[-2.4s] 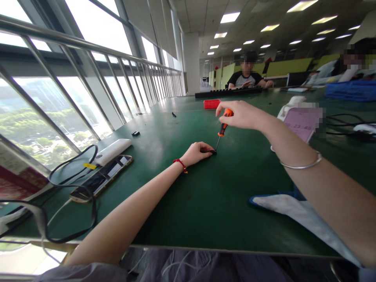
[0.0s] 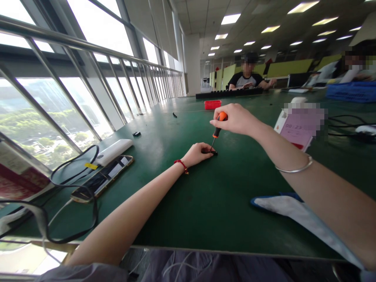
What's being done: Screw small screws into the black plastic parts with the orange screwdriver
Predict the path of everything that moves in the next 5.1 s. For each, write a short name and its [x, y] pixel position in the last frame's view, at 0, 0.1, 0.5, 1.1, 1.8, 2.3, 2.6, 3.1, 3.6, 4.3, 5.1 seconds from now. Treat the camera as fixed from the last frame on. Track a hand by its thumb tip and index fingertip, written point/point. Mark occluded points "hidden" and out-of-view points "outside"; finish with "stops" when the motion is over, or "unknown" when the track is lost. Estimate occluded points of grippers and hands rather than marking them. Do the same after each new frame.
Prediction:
orange and black screwdriver: [217, 132] [217, 132] [218, 130] [220, 131] [221, 132] [225, 129] stops
right hand: [213, 124]/[217, 125] [212, 124]/[217, 125] [213, 123]/[218, 125] [216, 123]/[221, 125] [217, 123]/[221, 125] [221, 121]/[224, 124] [220, 122]/[223, 125] [217, 114]/[222, 121] [220, 122]/[219, 118] stops

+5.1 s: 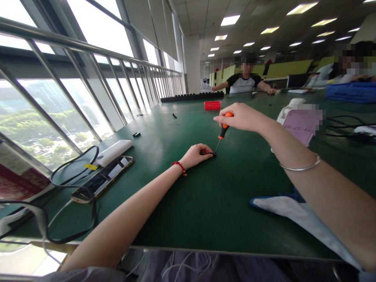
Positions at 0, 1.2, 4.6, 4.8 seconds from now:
orange and black screwdriver: [223, 132] [223, 132] [222, 140] [225, 142]
right hand: [218, 122]/[221, 125] [217, 121]/[220, 124] [213, 138]/[209, 136] [218, 145]/[218, 143]

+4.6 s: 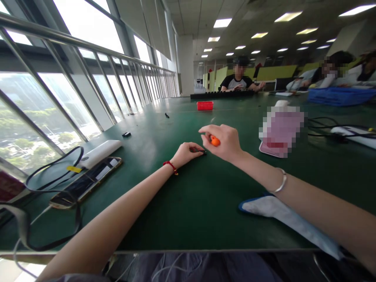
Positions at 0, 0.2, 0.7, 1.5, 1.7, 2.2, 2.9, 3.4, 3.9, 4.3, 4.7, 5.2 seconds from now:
orange and black screwdriver: [212, 139] [216, 142] [212, 148] [217, 144] [213, 146] [211, 149] [209, 149] [208, 149] [207, 149] [210, 148] stops
right hand: [203, 138]/[199, 136] [209, 145]/[209, 143] [205, 153]/[206, 152] [211, 152]/[210, 149] [207, 157]/[207, 152] [208, 158]/[208, 158] [206, 157]/[205, 158] [206, 157]/[204, 157] [205, 155]/[204, 158] [206, 155]/[205, 157] stops

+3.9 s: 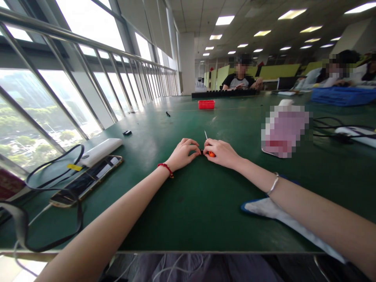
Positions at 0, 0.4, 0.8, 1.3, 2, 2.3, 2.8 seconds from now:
orange and black screwdriver: [209, 148] [211, 148] [211, 148] [213, 147] [214, 148] [213, 148] [219, 144]
right hand: [207, 155]/[206, 157] [207, 154]/[207, 156] [207, 155]/[206, 156] [207, 153]/[207, 154] [207, 155]/[207, 155] [207, 156]/[207, 155] [214, 147]/[213, 148]

